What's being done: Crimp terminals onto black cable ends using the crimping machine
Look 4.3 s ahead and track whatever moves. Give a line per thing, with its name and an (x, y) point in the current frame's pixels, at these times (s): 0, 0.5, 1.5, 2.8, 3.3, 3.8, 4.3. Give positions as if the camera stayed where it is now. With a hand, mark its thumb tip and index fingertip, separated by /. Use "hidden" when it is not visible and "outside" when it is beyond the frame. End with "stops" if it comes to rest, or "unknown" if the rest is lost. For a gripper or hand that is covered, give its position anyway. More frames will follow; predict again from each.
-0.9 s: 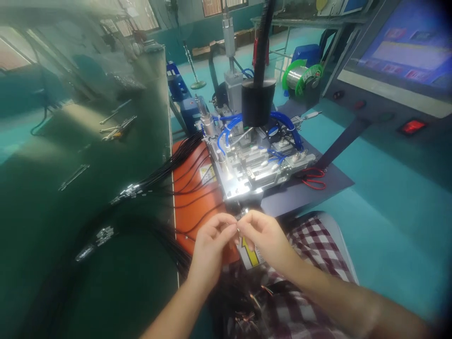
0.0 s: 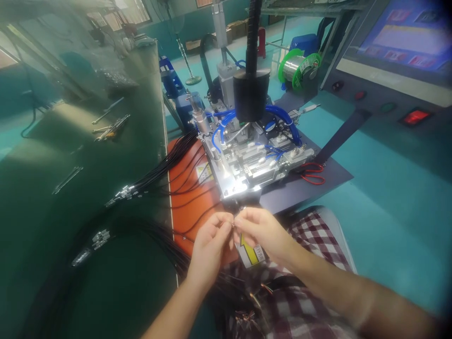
right hand: (232, 219)/(239, 230) (232, 217)/(239, 231) (243, 218)/(239, 218) (246, 217)/(242, 216) (247, 222)/(239, 216) (248, 223)/(239, 215) (249, 225)/(238, 221)

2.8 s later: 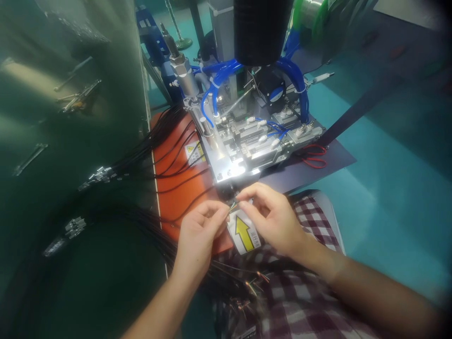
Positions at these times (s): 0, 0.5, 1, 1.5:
right hand: (242, 205)/(238, 204) (244, 211)/(235, 204) (245, 212)/(235, 203) (247, 215)/(234, 210)

